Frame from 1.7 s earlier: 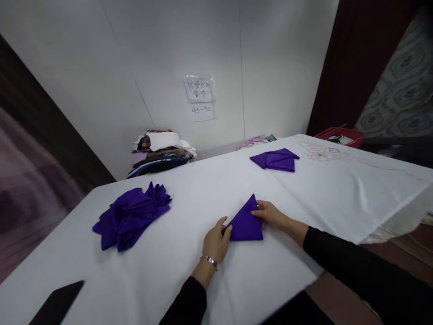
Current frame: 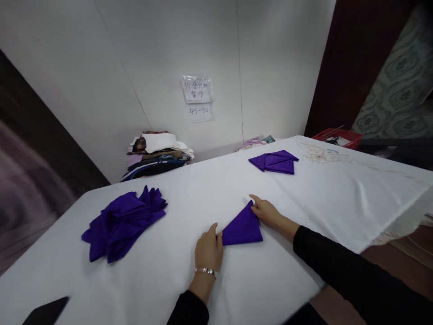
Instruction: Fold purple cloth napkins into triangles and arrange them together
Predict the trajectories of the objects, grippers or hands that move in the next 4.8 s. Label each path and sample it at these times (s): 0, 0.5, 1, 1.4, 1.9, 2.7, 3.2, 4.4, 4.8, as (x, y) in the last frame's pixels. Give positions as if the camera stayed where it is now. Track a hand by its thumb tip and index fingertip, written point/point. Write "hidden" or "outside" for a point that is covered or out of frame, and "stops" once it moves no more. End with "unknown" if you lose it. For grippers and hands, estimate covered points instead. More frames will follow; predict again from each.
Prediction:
left hand: (218, 233)/(217, 225) (213, 238)/(212, 228) (211, 234)/(211, 225) (256, 237)/(244, 218) (256, 238)/(244, 219) (254, 238)/(241, 219) (234, 263)/(219, 239) (239, 270)/(221, 245) (253, 239)/(235, 219)
right hand: (253, 207)/(249, 196) (253, 206)/(251, 202) (252, 206)/(251, 204) (251, 205)/(250, 204) (244, 205)/(239, 199) (235, 207)/(233, 196) unknown

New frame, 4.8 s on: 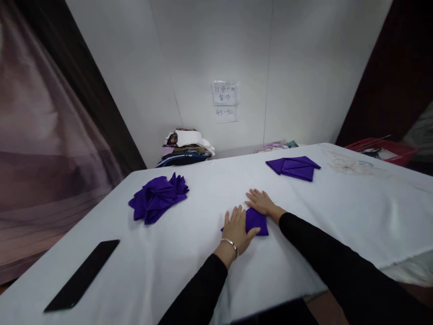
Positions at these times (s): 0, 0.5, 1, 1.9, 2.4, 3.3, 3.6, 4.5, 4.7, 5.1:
purple cloth napkin: (252, 223) (252, 223) (252, 223) (252, 223) (251, 221) (239, 210) (239, 212) stops

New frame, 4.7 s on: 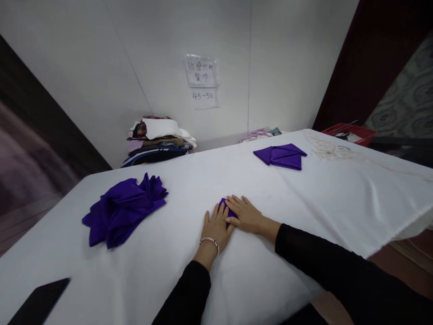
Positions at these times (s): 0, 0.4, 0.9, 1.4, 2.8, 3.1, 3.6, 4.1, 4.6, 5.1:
purple cloth napkin: (229, 212) (229, 212) (229, 212) (229, 212) (227, 215) (214, 211) (211, 213) stops
left hand: (232, 222)/(228, 205) (232, 225)/(225, 209) (206, 246)/(200, 230) (204, 240)/(206, 238) (215, 225)/(213, 221) (199, 220)/(198, 217) (194, 229)/(193, 223) (185, 234)/(188, 231) (175, 242)/(182, 237) (218, 211)/(211, 198)

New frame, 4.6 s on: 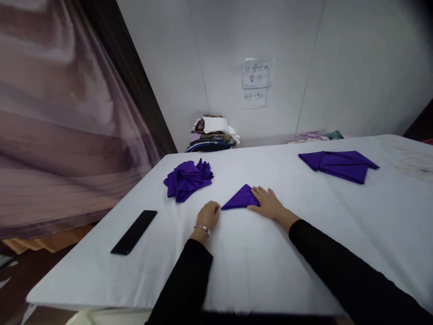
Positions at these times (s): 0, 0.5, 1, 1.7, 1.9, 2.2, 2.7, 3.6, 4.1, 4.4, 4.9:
left hand: (215, 211)/(220, 209) (252, 198)/(247, 187) (243, 210)/(234, 195) (254, 202)/(249, 191) (252, 201)/(249, 191) (253, 202)/(250, 191) (252, 201)/(249, 191) (251, 200)/(247, 190) (251, 203)/(252, 189) (251, 203)/(249, 191) (239, 207)/(235, 195)

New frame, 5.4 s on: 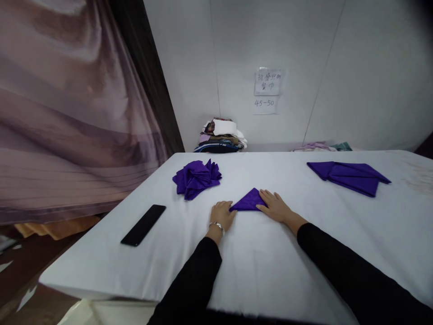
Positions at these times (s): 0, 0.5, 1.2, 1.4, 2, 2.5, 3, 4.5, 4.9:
left hand: (234, 210)/(232, 203) (229, 210)/(232, 209) (229, 210)/(230, 209) (229, 210)/(230, 211) (233, 203)/(234, 199) (265, 205)/(257, 193) (265, 205)/(257, 193) (253, 204)/(249, 193) (236, 206)/(234, 198)

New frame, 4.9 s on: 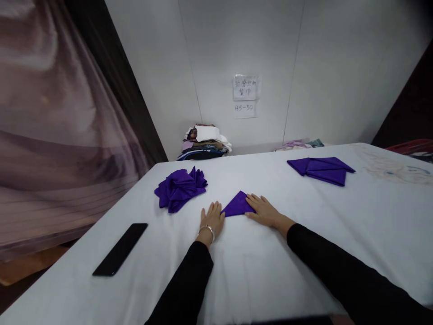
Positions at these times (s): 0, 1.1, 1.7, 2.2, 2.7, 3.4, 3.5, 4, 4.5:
left hand: (223, 213)/(222, 204) (213, 216)/(216, 213) (249, 205)/(243, 195) unknown

